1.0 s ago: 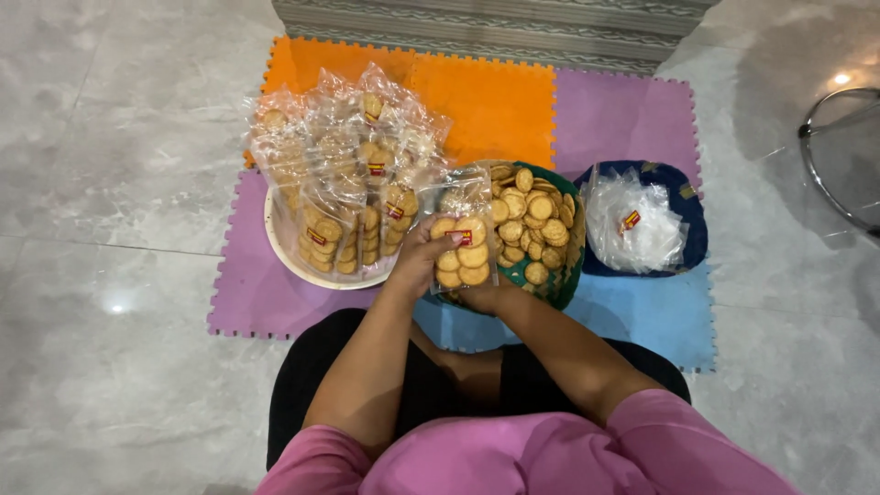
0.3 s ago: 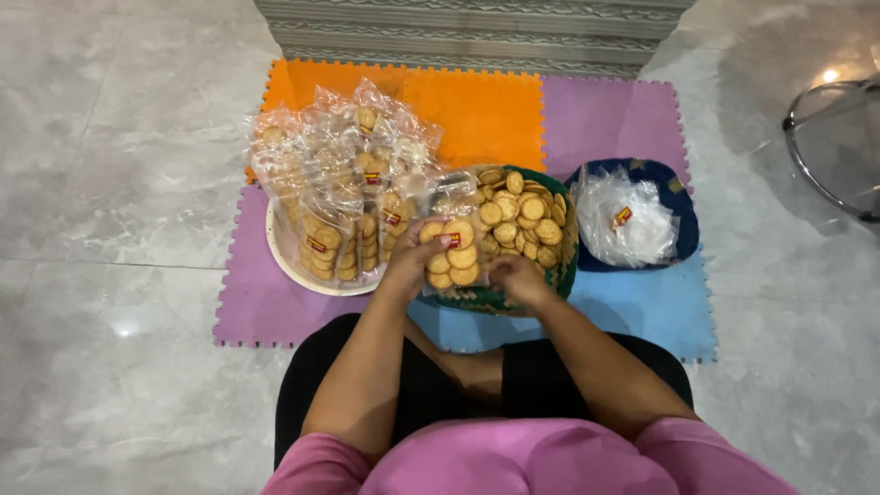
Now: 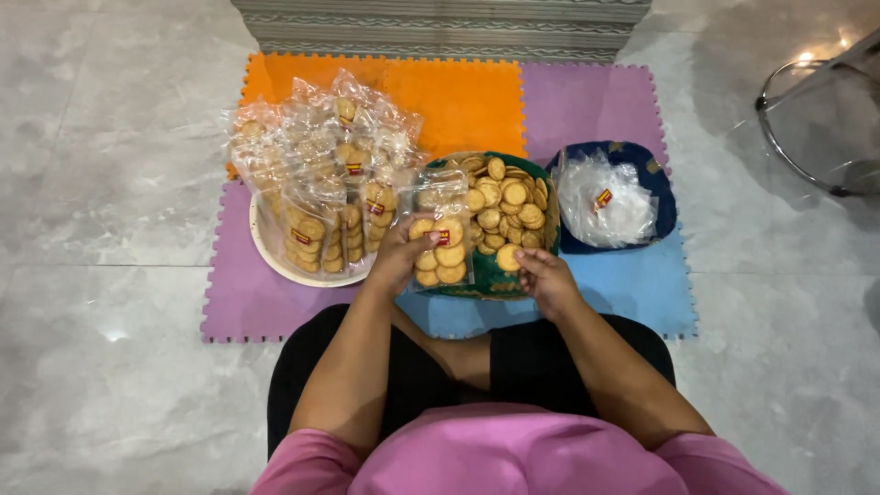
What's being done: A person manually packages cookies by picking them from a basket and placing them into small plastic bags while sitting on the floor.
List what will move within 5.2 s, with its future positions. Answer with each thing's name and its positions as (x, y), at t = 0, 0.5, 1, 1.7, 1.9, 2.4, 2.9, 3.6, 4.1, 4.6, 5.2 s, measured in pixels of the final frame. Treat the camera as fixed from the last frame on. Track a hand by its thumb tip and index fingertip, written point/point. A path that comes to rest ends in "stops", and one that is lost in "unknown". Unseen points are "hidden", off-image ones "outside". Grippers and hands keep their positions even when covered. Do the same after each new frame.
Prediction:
clear plastic cookie bag with red label: (441, 239) (469, 275) (481, 282) (480, 283) (479, 282) (479, 284) (444, 257) (450, 258) (458, 267) (466, 272) (469, 276)
round golden cookie: (509, 257) (536, 240) (522, 227) (486, 261) (480, 258) (471, 260) (430, 235) (434, 235) (449, 242) (459, 252) (462, 253)
round golden cookie: hidden hidden hidden hidden hidden hidden (519, 269) (513, 233) (508, 204) (492, 207) (514, 198)
left hand: (438, 240)/(434, 219) (473, 285)/(474, 259) (483, 297)/(491, 269) (483, 291)/(487, 269) (485, 291)/(488, 266) (485, 276)/(485, 262) (447, 248)/(440, 224) (448, 247)/(444, 221) (462, 262)/(462, 234) (472, 273)/(476, 239) (476, 275)/(480, 240)
right hand: (518, 252)/(519, 254) (545, 240)/(547, 235) (530, 224)/(531, 207) (500, 264)/(498, 249) (493, 257)/(493, 244) (494, 251)/(487, 247) (503, 211)/(504, 192) (517, 276)/(514, 260) (515, 209)/(517, 190) (500, 207)/(502, 186) (523, 203)/(525, 193)

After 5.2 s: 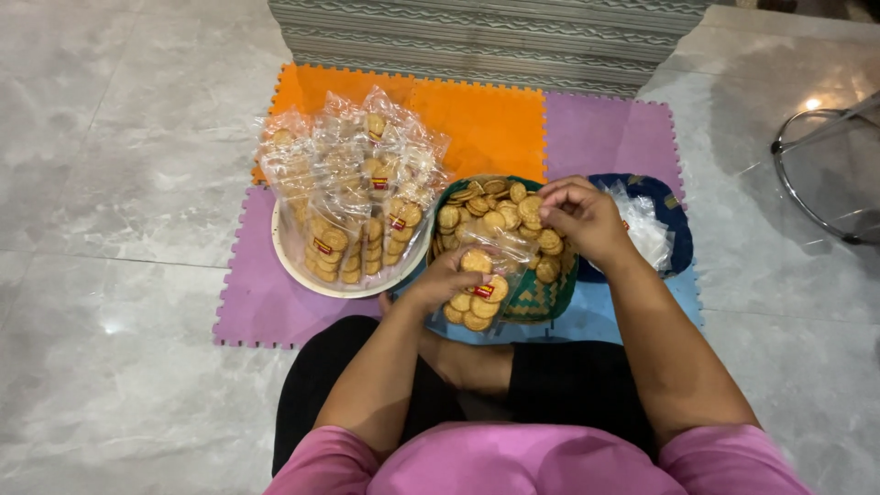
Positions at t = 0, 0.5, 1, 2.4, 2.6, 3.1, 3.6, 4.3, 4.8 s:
clear plastic cookie bag with red label: (481, 286) (482, 288) (480, 287) (484, 288) (485, 284) (481, 290) (497, 304) (502, 301) (513, 302)
round golden cookie: (476, 263) (480, 266) (478, 264) (486, 263) (482, 258) (476, 265) (486, 290) (490, 284) (500, 285)
round golden cookie: (532, 212) (519, 222) (503, 254) (506, 273) (504, 269) (500, 274) (509, 287) (514, 280) (524, 282)
left hand: (489, 285)/(494, 251) (490, 291)/(498, 258) (489, 285)/(490, 260) (491, 295)/(493, 245) (492, 286)/(491, 244) (490, 274)/(486, 257) (504, 270)/(500, 266) (503, 261)/(499, 258) (496, 264)/(491, 267)
right hand: (539, 217)/(542, 207) (524, 232)/(520, 211) (510, 257)/(508, 241) (509, 266)/(506, 258) (504, 258)/(500, 247) (509, 256)/(506, 227) (500, 267)/(502, 261) (513, 257)/(515, 260) (521, 260)/(524, 259)

